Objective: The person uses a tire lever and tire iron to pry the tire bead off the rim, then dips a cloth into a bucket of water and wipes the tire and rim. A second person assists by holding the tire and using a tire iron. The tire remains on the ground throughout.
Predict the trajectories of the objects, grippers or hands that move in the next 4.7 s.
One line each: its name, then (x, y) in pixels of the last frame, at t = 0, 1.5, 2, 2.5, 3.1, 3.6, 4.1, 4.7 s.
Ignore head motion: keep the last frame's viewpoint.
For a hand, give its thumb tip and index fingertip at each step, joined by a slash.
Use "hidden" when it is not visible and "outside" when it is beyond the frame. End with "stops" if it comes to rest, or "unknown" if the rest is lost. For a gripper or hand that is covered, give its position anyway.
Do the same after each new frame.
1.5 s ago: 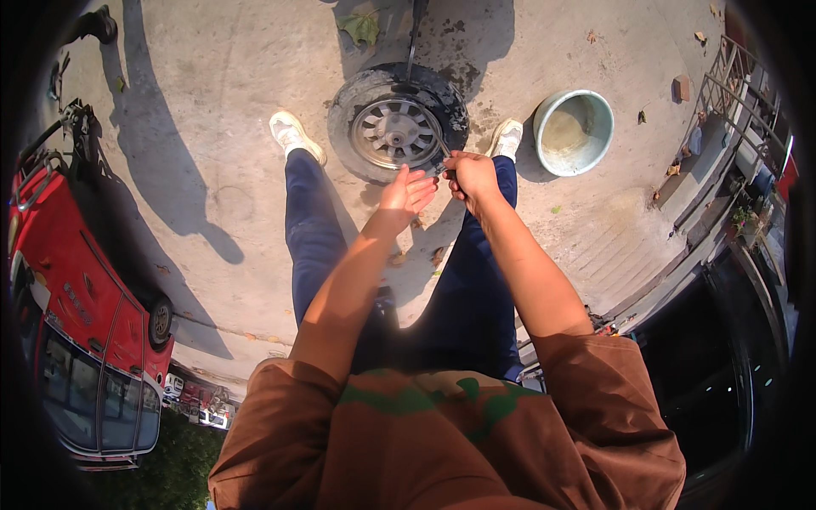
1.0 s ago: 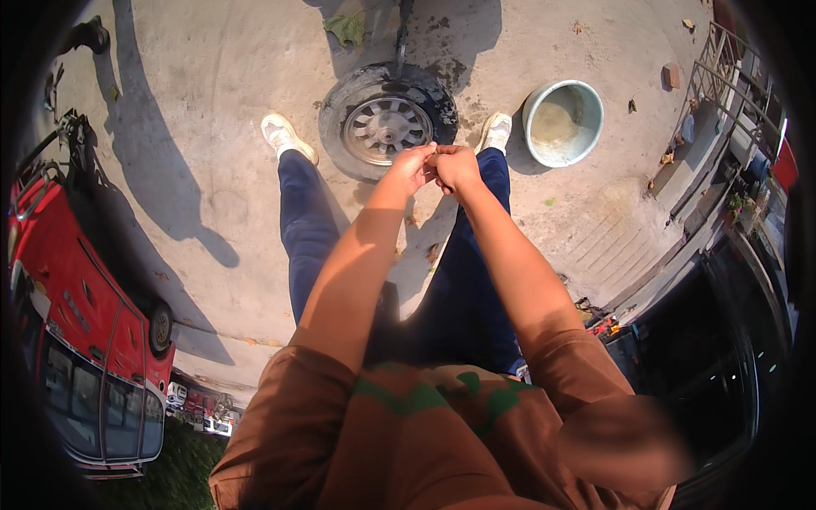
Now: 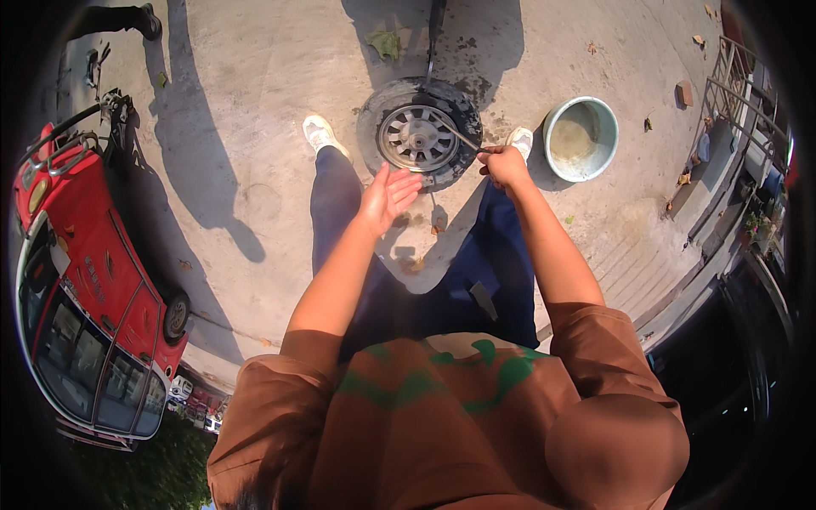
metal tire lever with green and black handle: (464, 139) (576, 245) (583, 233) (578, 250) (537, 213) (489, 109) (472, 121) (460, 110)
left hand: (385, 164)/(409, 171) (357, 305)/(364, 294) (342, 330)/(348, 327) (353, 328)/(360, 326) (364, 317)/(370, 311) (514, 251)/(517, 250) (505, 244)/(508, 245) (511, 224)/(515, 226)
right hand: (480, 155)/(481, 156) (573, 252)/(575, 259) (580, 257)/(580, 257) (580, 276)/(580, 273) (576, 239)/(576, 219) (528, 118)/(521, 108) (496, 128)/(492, 129) (470, 108)/(475, 119)

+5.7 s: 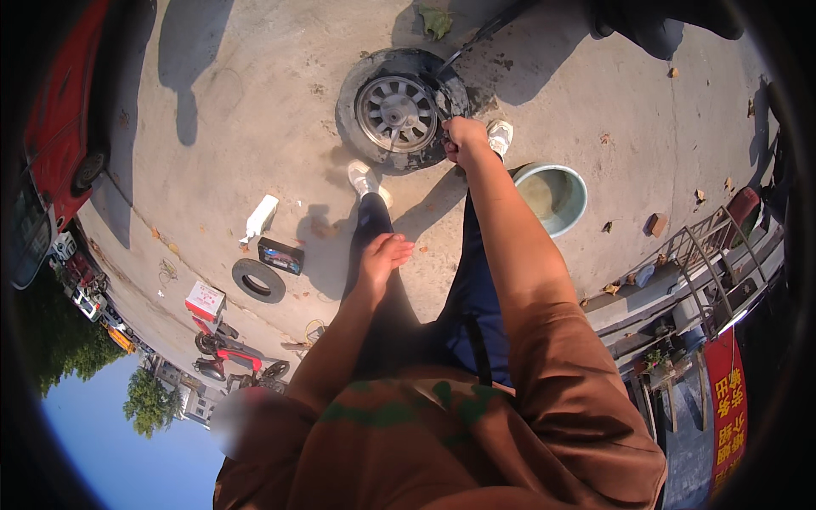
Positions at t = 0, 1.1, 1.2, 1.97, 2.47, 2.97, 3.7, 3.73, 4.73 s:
metal tire lever with green and black handle: (441, 115) (448, 134) (445, 135) (445, 120) (437, 130) (483, 116) (502, 99) (502, 97) (484, 71)
left hand: (399, 236)/(404, 239) (422, 238)/(426, 241) (425, 240)/(428, 243) (427, 233)/(432, 237) (395, 207)/(402, 210) (440, 191)/(441, 195) (501, 140)/(506, 142) (501, 136)/(506, 137) (477, 82)/(480, 83)
right hand: (445, 124)/(447, 130) (456, 168)/(459, 160) (452, 163)/(455, 151) (454, 137)/(454, 140) (441, 148)/(442, 147) (509, 139)/(505, 132) (538, 111)/(531, 98) (537, 108)/(531, 96) (525, 62)/(513, 61)

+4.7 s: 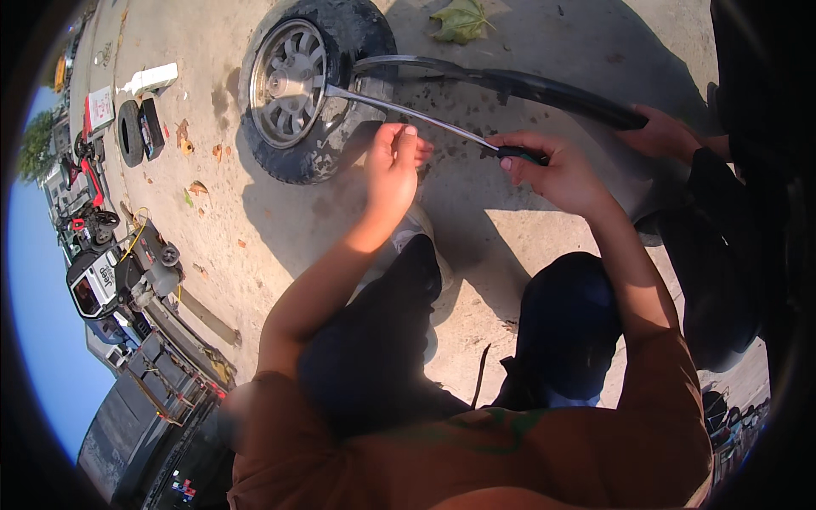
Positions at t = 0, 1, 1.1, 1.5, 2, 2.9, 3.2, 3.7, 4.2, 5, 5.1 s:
metal tire lever with green and black handle: (433, 121) (412, 133) (410, 133) (421, 144) (393, 125) (421, 136) (410, 132) (374, 120) (417, 130) (416, 139) (421, 136)
left hand: (410, 128)/(415, 133) (450, 127)/(422, 141) (450, 128)/(423, 142) (449, 133)/(424, 144) (426, 126)/(407, 126) (451, 157)/(442, 153) (443, 142)/(436, 136) (423, 127)/(395, 128) (446, 134)/(438, 131) (438, 132)/(408, 141) (439, 124)/(406, 134)
right hand: (506, 168)/(492, 149) (479, 194)/(460, 159) (482, 199)/(466, 165) (493, 196)/(467, 165) (419, 165)/(404, 130) (489, 217)/(473, 181) (488, 229)/(465, 181) (417, 202)/(436, 207) (477, 202)/(471, 190) (483, 216)/(465, 181) (487, 204)/(473, 162)

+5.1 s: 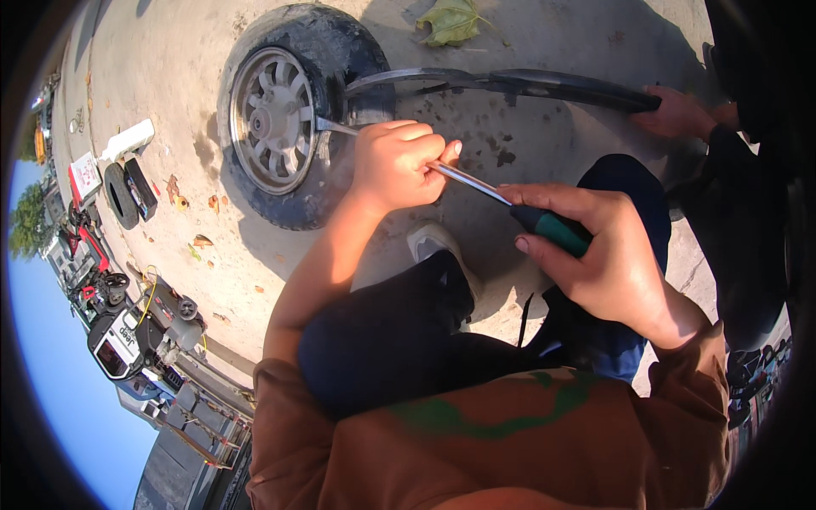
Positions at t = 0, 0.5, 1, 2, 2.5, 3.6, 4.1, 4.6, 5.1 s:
metal tire lever with green and black handle: (444, 170) (437, 169) (452, 151) (457, 156) (460, 141) (450, 140) (451, 149) (433, 88) (317, 25)
left hand: (456, 147)/(422, 165) (451, 140)/(412, 160) (455, 128)/(423, 151) (392, 164)/(356, 137) (386, 165)/(358, 142) (450, 123)/(426, 137) (458, 136)/(427, 152) (418, 93)/(384, 110) (360, 37)/(333, 68)
right hand: (535, 241)/(514, 197) (537, 243)/(507, 198) (547, 220)/(520, 177) (557, 232)/(541, 194) (555, 196)/(534, 159) (558, 213)/(529, 165) (553, 226)/(529, 182) (424, 120)/(397, 88) unknown

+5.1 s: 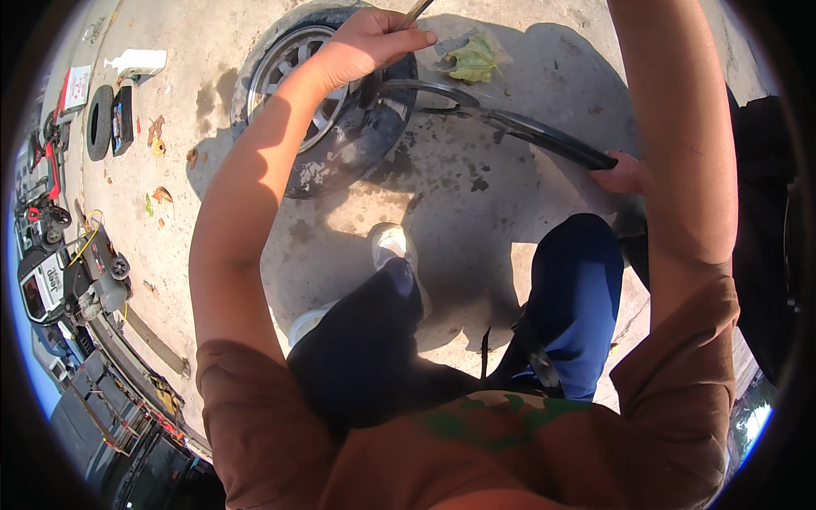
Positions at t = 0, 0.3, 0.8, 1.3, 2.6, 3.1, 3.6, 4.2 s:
metal tire lever with green and black handle: (411, 18) (432, 116) (387, 210) (375, 168) (397, 221) (392, 256) stops
left hand: (432, 40)/(401, 53) (405, 120)/(388, 77) (207, 360)/(221, 328) (250, 297)/(354, 226) (357, 273)/(365, 283) (354, 313)/(359, 317) (370, 304)/(371, 307) (363, 319)/(363, 317)
right hand: outside (475, 148)/(484, 136) (402, 327)/(411, 310) (391, 267)/(394, 225) (441, 266)/(446, 252) (346, 335)/(353, 326) (366, 287)/(374, 279) (360, 318)/(365, 316)

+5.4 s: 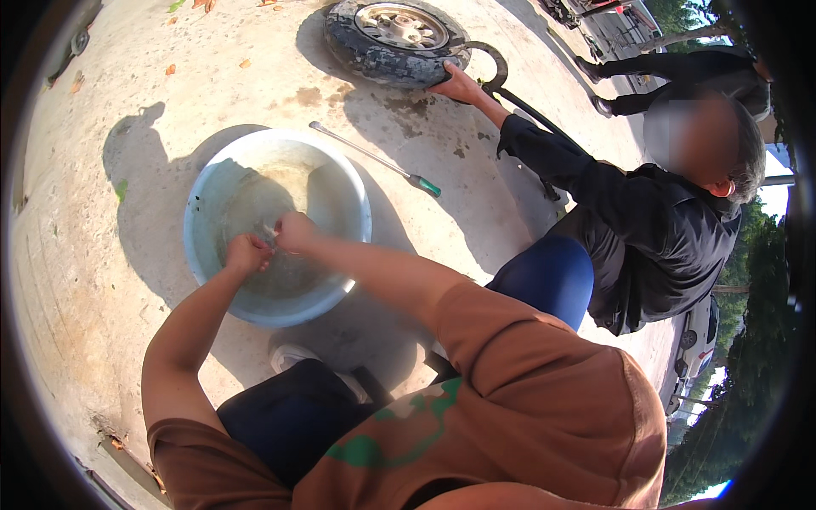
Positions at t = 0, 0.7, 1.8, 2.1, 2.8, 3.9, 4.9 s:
metal tire lever with green and black handle: (377, 158) (377, 158) (377, 158) (377, 158) (359, 147) hidden (352, 149)
left hand: (271, 248)/(263, 252) (272, 252)/(263, 264) (299, 255)/(289, 261) (303, 251)/(295, 261) (296, 245)/(292, 251) (308, 215)/(298, 214) (315, 176)/(311, 184)
right hand: (282, 238)/(285, 235) (292, 275)/(294, 274) (361, 270)/(357, 262) (393, 247)/(385, 233) (391, 180)/(391, 177) (388, 152)/(379, 145) (401, 172)/(397, 163)

